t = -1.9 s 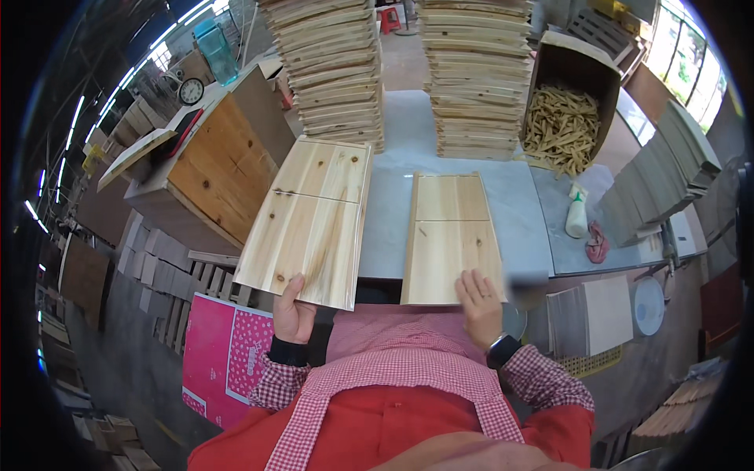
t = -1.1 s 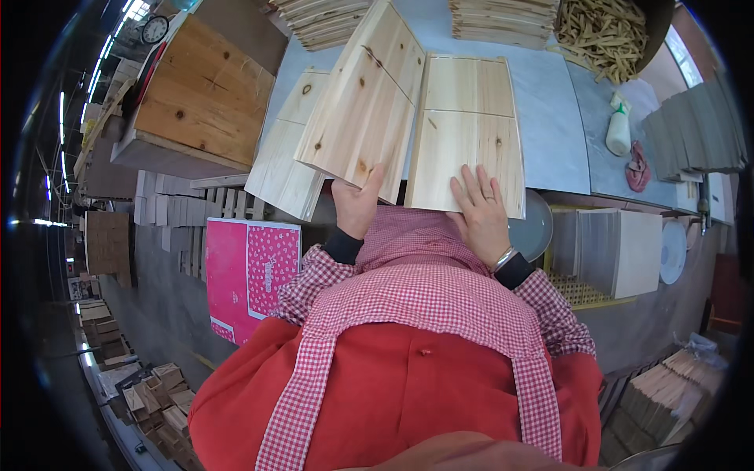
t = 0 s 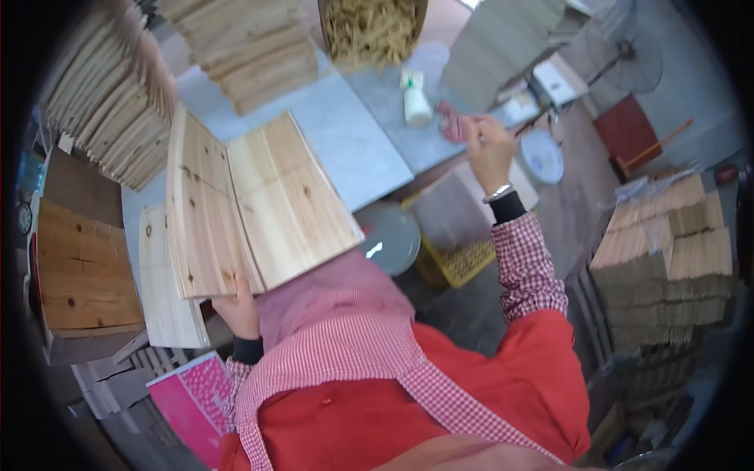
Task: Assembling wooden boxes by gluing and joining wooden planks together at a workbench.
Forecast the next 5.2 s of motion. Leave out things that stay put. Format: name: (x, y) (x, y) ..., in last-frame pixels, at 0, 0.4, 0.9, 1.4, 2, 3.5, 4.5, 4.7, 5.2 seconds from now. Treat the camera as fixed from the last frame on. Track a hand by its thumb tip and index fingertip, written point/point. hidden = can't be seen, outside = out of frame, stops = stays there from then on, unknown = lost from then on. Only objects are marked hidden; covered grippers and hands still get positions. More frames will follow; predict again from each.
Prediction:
grooved pine panel with small dark knots: (207, 206) (196, 214) (192, 219) (198, 211) (192, 214) (191, 218) (197, 206) stops
thin pale square plywood board: hidden outside outside outside outside (245, 114) stops
left hand: (238, 271)/(228, 266) (240, 278)/(234, 277) (244, 267)/(239, 266) (242, 268)/(235, 264) (248, 271)/(242, 266) (244, 279)/(231, 274) (255, 277)/(245, 269) stops
right hand: (463, 121)/(473, 125) outside (565, 19)/(567, 6) outside outside (262, 93)/(258, 85) (251, 101)/(253, 89) (248, 102)/(243, 85) (248, 103)/(242, 86)

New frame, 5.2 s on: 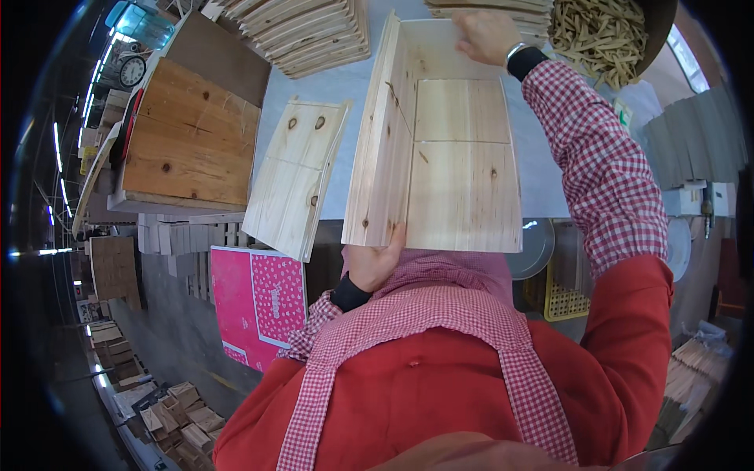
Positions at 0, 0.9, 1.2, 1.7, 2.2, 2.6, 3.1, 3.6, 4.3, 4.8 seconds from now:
grooved pine panel with small dark knots: (384, 132) (384, 133) (394, 138) (385, 151) (385, 151) (385, 151) (379, 161) (379, 158) (368, 153) (351, 184)
thin pale square plywood board: (450, 51) (422, 44) (455, 46) stops
thin pinkish square plywood board: (646, 274) (646, 274) (646, 274) (641, 271) (505, 260) (500, 232) (458, 119) (453, 110) (452, 107) (454, 118)
left hand: (400, 227)/(392, 212) (381, 219)/(374, 213) (386, 226)/(379, 209) (386, 267)/(380, 244) (492, 237)/(511, 226) (464, 250)/(475, 233) (403, 236)/(379, 211) (413, 219)/(391, 234) (409, 214)/(401, 229) (369, 215)/(374, 176)
right hand: (462, 44)/(460, 22) (440, 36)/(441, 23) (569, 120)/(597, 107) (623, 273)/(634, 264) (522, 285)/(519, 258) (544, 214)/(555, 184) (491, 102)/(506, 85) (476, 94)/(490, 79) (469, 98)/(487, 83) (475, 102)/(479, 72)

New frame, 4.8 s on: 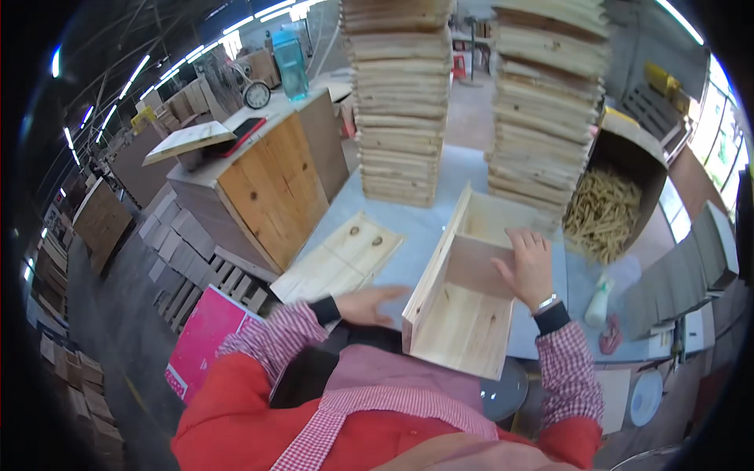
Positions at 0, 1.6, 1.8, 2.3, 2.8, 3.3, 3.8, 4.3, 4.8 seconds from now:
grooved pine panel with small dark knots: (434, 277) (434, 277) (434, 277) (434, 277) (411, 264) (408, 264) (412, 268) (412, 269) (422, 276)
grooved pine panel with glued edges: hidden hidden hidden (647, 308) (563, 308) (541, 300) (527, 305) (531, 299) (540, 296)
left hand: (393, 319)/(408, 292) outside (338, 20)/(360, 10) (534, 350)/(548, 342) (458, 177)/(457, 173) (465, 188)/(466, 189) (465, 188)/(466, 189) (468, 192)/(467, 191) (467, 230)/(468, 227)
right hand: (500, 257)/(509, 237) (530, 343)/(538, 330) (476, 309)/(519, 256) (601, 346)/(612, 315) (550, 356)/(567, 342) (529, 355)/(537, 344) (515, 365)/(521, 352) (512, 363)/(517, 353) (515, 355)/(518, 350)

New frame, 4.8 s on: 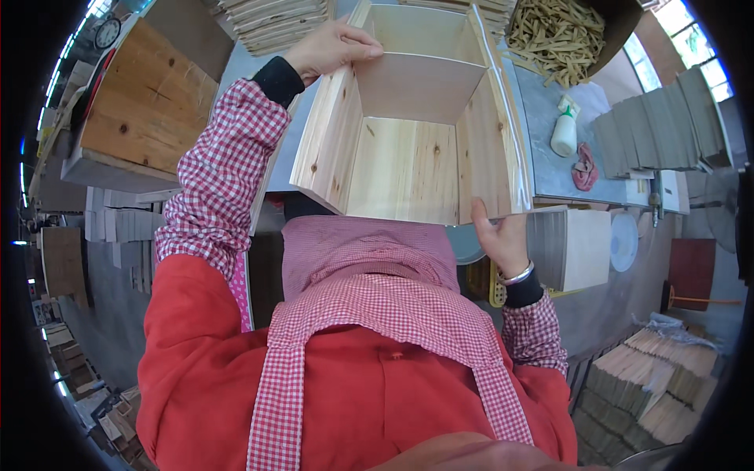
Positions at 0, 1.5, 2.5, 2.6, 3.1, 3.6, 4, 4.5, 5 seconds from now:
grooved pine panel with small dark knots: (332, 124) (335, 130) (331, 133) (333, 136) (344, 129) (344, 129) (344, 129) (344, 129) (343, 98)
pale grooved pine base panel: (405, 159) (405, 159) (405, 163) (402, 165) (400, 186) stops
framed pine panel with two ringed knots: (251, 145) (251, 145) (251, 145) (251, 145) (251, 145) (182, 116) (416, 14) (440, 43) (419, 73)
grooved pine panel with glued edges: (495, 124) (492, 124) (504, 137) (500, 133) (506, 126) (428, 232) stops
left hand: (378, 53)/(380, 50) (376, 51)/(379, 55) (337, 112)/(347, 106) (348, 104)/(357, 105) (216, 213)/(215, 214) (200, 191)/(179, 166) (421, 132)/(419, 104) (432, 178)/(433, 130) (344, 173)/(328, 120)
right hand: (478, 202)/(480, 196) (476, 206)/(483, 188) (498, 178)/(502, 165) (499, 176)/(503, 163) (535, 172)/(538, 160) (587, 217)/(601, 185) (477, 179)/(449, 134) (502, 149)/(478, 111) (487, 154)/(451, 115)

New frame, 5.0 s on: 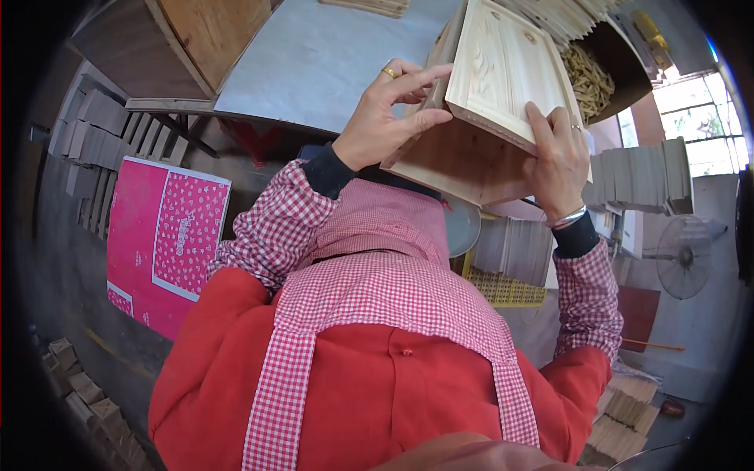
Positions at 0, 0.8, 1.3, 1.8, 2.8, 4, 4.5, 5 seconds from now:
grooved pine panel with small dark knots: (434, 65) (399, 129) (402, 133) (403, 138) hidden (420, 135) stops
pale grooved pine base panel: (442, 159) (442, 159) (455, 165) (455, 179) hidden (463, 170) stops
framed pine panel with two ringed knots: (510, 73) (506, 88) (513, 95) (513, 97) (503, 88) stops
grooved pine panel with glued edges: (509, 174) (529, 187) (539, 194) (536, 192) hidden (520, 191) stops
wide tan rubber band: hidden hidden hidden hidden (544, 92) (491, 169) (425, 188) (480, 124)
left hand: (442, 120)/(447, 72) (415, 107)/(428, 77) (407, 104)/(421, 74) (382, 110)/(397, 79) (302, 117)/(297, 93) (384, 162)/(366, 142) (340, 175)/(347, 159) (352, 162)/(365, 153)
right hand: (543, 146)/(533, 110) (517, 138)/(516, 114) (542, 183)/(565, 157) (548, 188)/(561, 162) (516, 94)/(517, 91) (553, 204)/(553, 203) (508, 214)/(512, 216) (515, 186)/(527, 175)

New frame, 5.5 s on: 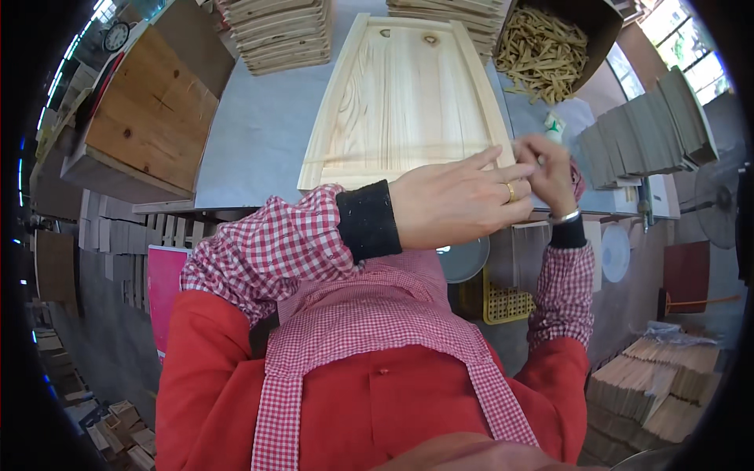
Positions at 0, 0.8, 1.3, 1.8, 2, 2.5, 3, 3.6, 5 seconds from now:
wide tan rubber band: (406, 160) (382, 127) (411, 82) (425, 83) (425, 83) (425, 83) (425, 83) hidden (414, 86)
wide tan rubber band: hidden hidden hidden hidden (517, 71) (522, 102) (384, 232) (397, 234) (413, 173)
left hand: (492, 218)/(522, 202) (350, 195)/(348, 157) (318, 199)/(320, 163) (301, 210)/(299, 164) (296, 208)/(299, 164) (401, 191)/(395, 104) (301, 257)/(283, 246) (309, 236)/(327, 218) (376, 45)/(373, 68)
right hand: (513, 149)/(514, 146) (456, 117)/(452, 98) (420, 45)/(434, 46) (507, 93)/(509, 92) (511, 76)/(513, 77) (453, 157)/(451, 136) (501, 257)/(518, 258) (486, 232)/(493, 234) (457, 53)/(474, 79)

